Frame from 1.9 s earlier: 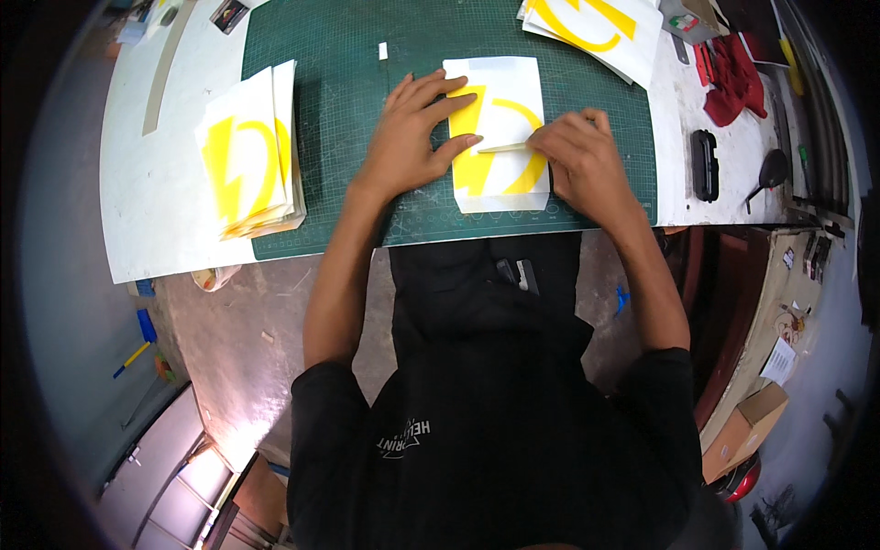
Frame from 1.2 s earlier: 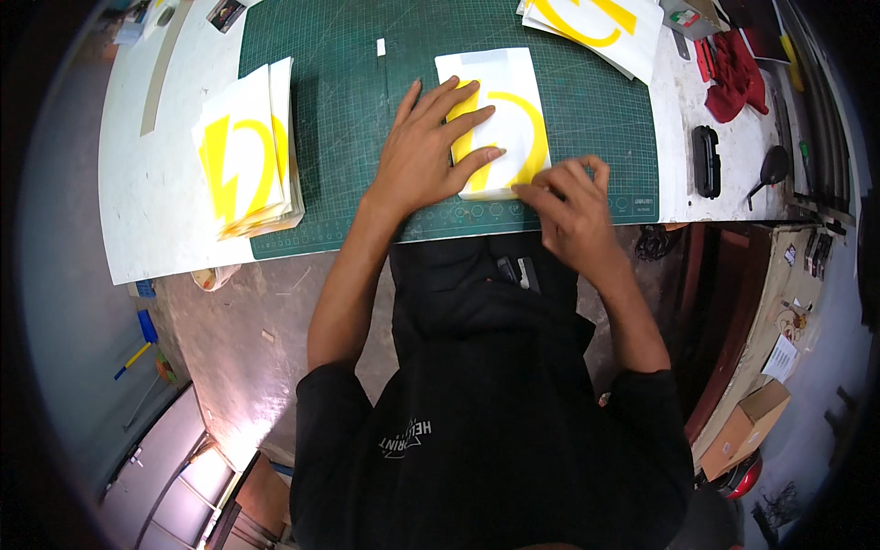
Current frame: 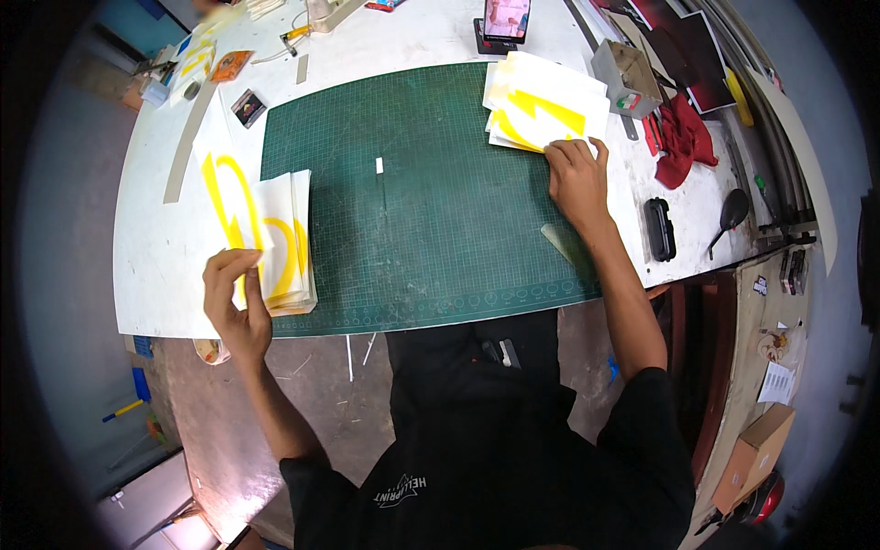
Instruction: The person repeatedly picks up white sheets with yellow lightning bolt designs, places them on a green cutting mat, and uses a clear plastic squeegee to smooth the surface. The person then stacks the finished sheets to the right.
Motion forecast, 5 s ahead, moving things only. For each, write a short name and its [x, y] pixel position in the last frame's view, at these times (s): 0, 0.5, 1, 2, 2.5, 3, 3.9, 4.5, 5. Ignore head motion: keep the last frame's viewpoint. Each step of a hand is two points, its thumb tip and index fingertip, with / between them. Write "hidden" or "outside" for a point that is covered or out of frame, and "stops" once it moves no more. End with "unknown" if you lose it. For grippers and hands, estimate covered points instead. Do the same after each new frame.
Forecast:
white paper bag with yellow lightning bolt: [231, 206] [277, 235] stops
white paper bag with yellow lightning bolt: [550, 113] [483, 213] [449, 277] [459, 289] [458, 277] [449, 264] [455, 247] [442, 238] [441, 215]
left hand: [251, 271]/[252, 260] [356, 288]/[364, 270] [390, 274]/[410, 260] [415, 280]/[409, 261] [416, 272]/[400, 253] [413, 267]/[418, 262] [398, 244]/[415, 254] [427, 266]/[374, 210] [425, 261]/[371, 223]
right hand: [553, 162]/[549, 152] [515, 266]/[498, 259] [513, 247]/[513, 238] [531, 269]/[535, 265] [526, 277]/[525, 271] [508, 252]/[505, 258] [510, 221]/[505, 241] [503, 267]/[507, 232] [497, 239]/[509, 211]

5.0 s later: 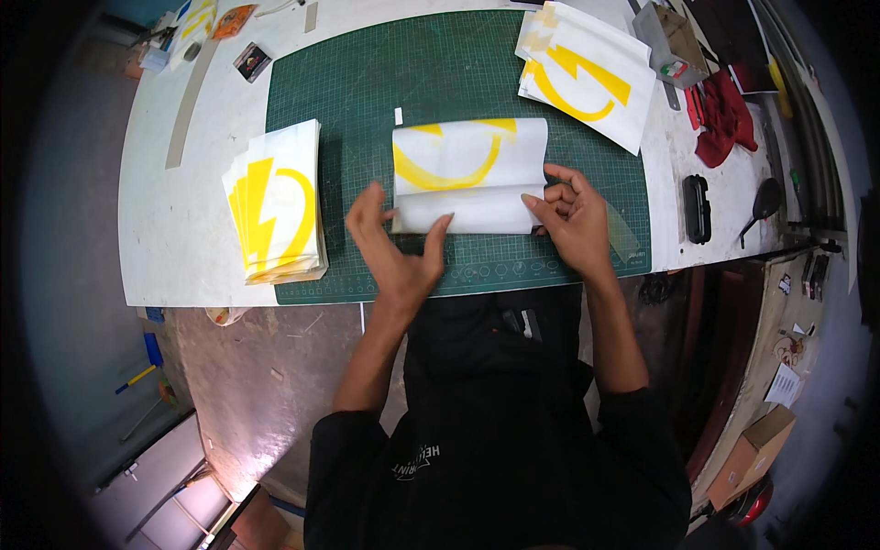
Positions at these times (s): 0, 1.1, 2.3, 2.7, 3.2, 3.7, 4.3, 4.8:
white paper bag with yellow lightning bolt: [469, 175] [471, 194] [479, 185] [471, 179] [476, 179] [471, 183] [469, 183] [465, 204]
left hand: [448, 223]/[388, 181] [448, 281]/[437, 239] [453, 240]/[455, 198] [457, 238]/[445, 185] [458, 245]/[432, 139] [450, 255]/[426, 128] [450, 232]/[445, 184] [441, 265]/[443, 238]
right hand: [528, 202]/[541, 172] [503, 273]/[507, 246] [520, 193]/[528, 154] [469, 202]/[468, 156] [455, 192]/[453, 137] [482, 219]/[496, 165] [511, 226]/[501, 191] [502, 263]/[494, 236]

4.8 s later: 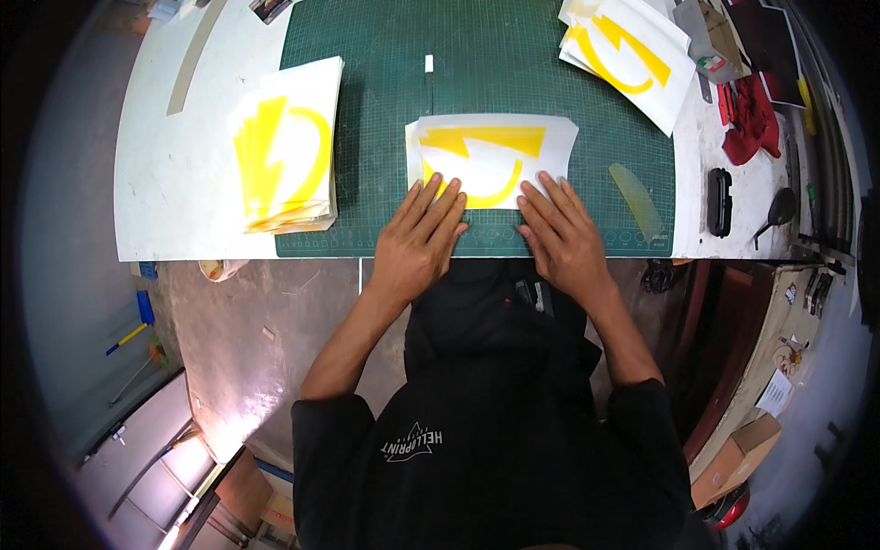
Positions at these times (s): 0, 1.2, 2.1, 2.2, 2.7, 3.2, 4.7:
clear plastic squeegee: [637, 202] [637, 202] [637, 202] [637, 202] [637, 202] [637, 202] [469, 138]
left hand: [459, 225]/[464, 196] [458, 227]/[462, 201] [427, 201]/[434, 185] [429, 203]/[435, 185] [439, 213]/[453, 184] [485, 210]/[486, 181] unknown
right hand: [524, 229]/[519, 200] [522, 228]/[520, 199] [500, 208]/[488, 187] [472, 209]/[459, 189] [568, 207]/[566, 190] [490, 133]/[487, 112] [489, 147]/[494, 131]

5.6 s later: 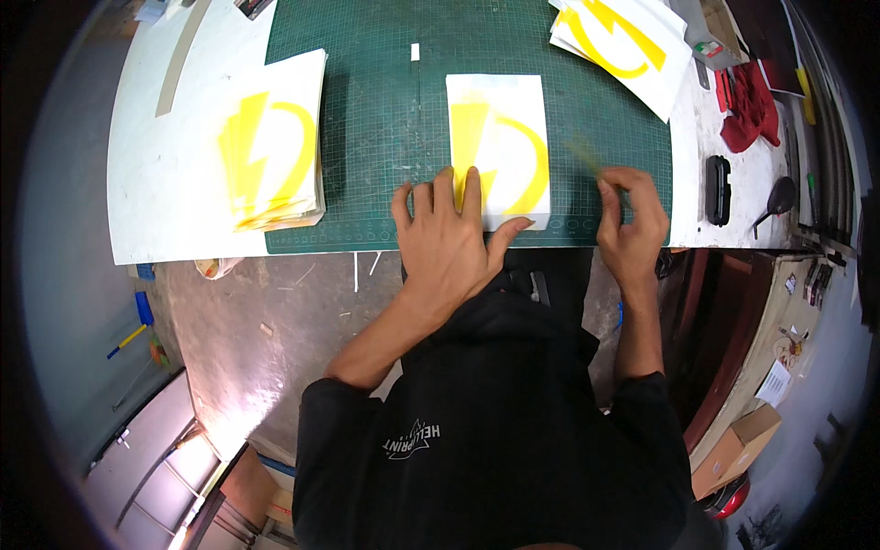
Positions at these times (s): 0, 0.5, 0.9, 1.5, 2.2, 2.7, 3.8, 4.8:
white paper bag with yellow lightning bolt: [498, 151] [501, 153] [501, 153] [500, 146] [501, 140] [245, 101] [274, 135] [274, 135]
white paper bag with yellow lightning bolt: [623, 45] [623, 45] [623, 45] [623, 45] [623, 45] [620, 38] [510, 186] [505, 145]
clear plastic squeegee: [594, 165] [490, 243] [523, 246] [514, 208] [613, 204] stops
left hand: [506, 203]/[460, 157] [471, 126]/[483, 115] [492, 157]/[489, 113] [498, 183]/[495, 118] [507, 217]/[515, 192] [248, 191]/[255, 175] [396, 170]/[421, 169] [411, 159]/[435, 114]
right hand: [600, 187]/[599, 174] [528, 234]/[510, 224] [548, 249]/[535, 238] [535, 216]/[512, 195] [620, 158]/[633, 131] [641, 97]/[641, 91] [591, 182]/[590, 178] [563, 209]/[552, 142]

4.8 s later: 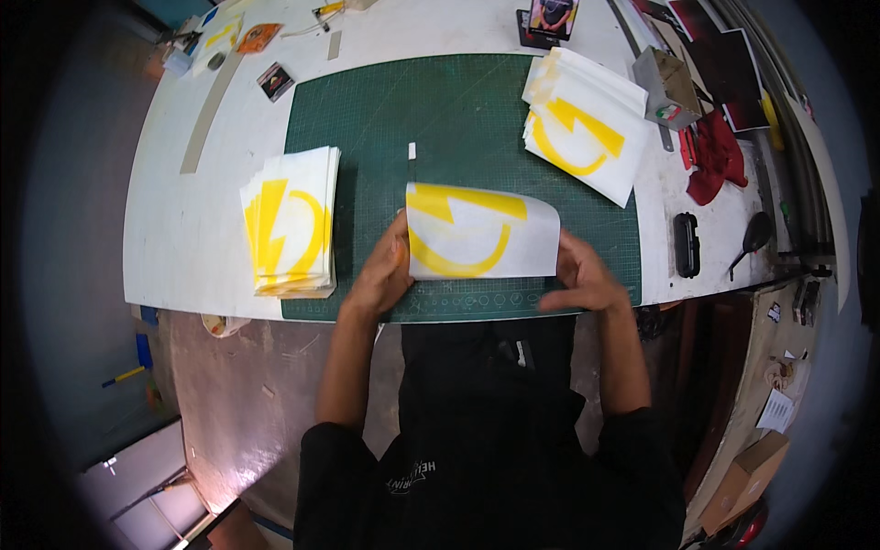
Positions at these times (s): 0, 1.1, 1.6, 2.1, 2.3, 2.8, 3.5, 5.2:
white paper bag with yellow lightning bolt: [481, 234] [470, 223] [470, 228] [470, 218] [470, 220] [471, 217] [473, 219] [466, 241]
left hand: [408, 246]/[429, 206] [455, 299]/[464, 268] [465, 312]/[456, 271] [469, 266]/[462, 223] [470, 266]/[459, 209] [470, 266]/[451, 211] [464, 288]/[438, 169] [445, 302]/[448, 274]
right hand: [536, 283]/[525, 226] [505, 293]/[501, 275] [549, 291]/[560, 256] [525, 173]/[532, 151] [521, 210]/[537, 173] [467, 223]/[473, 179] [506, 212]/[520, 165] [501, 297]/[498, 273]

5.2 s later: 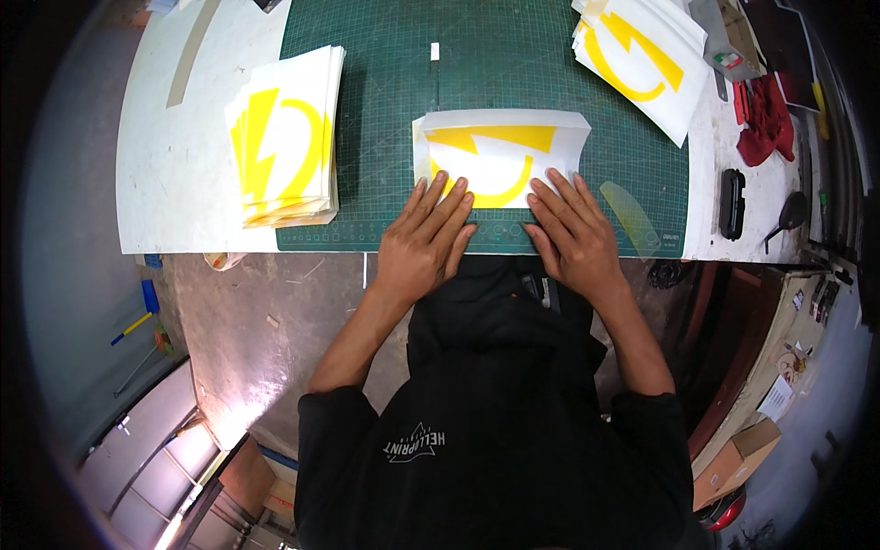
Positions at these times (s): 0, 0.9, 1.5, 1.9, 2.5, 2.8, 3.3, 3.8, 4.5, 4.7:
white paper bag with yellow lightning bolt: [499, 159] [503, 157] [499, 160] [502, 158] [505, 160] [501, 161] [528, 171] [531, 177] [521, 150] [516, 148]
clear plastic squeegee: [630, 219] [630, 219] [630, 219] [582, 206] [505, 189] [526, 148] [618, 138] [479, 228] [528, 258] [542, 226]
left hand: [466, 229]/[472, 196] [490, 194]/[482, 147] [488, 193]/[476, 124] [487, 187]/[467, 120] [491, 193]/[458, 129] [491, 195]/[458, 130] [523, 224]/[476, 161] [503, 118]/[527, 118] [517, 175]/[511, 129] [514, 180]/[516, 137]
right hand: [531, 228]/[531, 199] [539, 179]/[523, 150] [500, 168]/[497, 125] [563, 169]/[578, 124] [532, 226]/[526, 198] [530, 183]/[523, 151] [617, 169]/[622, 141] [521, 214]/[492, 198] [558, 264]/[543, 259] [570, 230]/[553, 219]

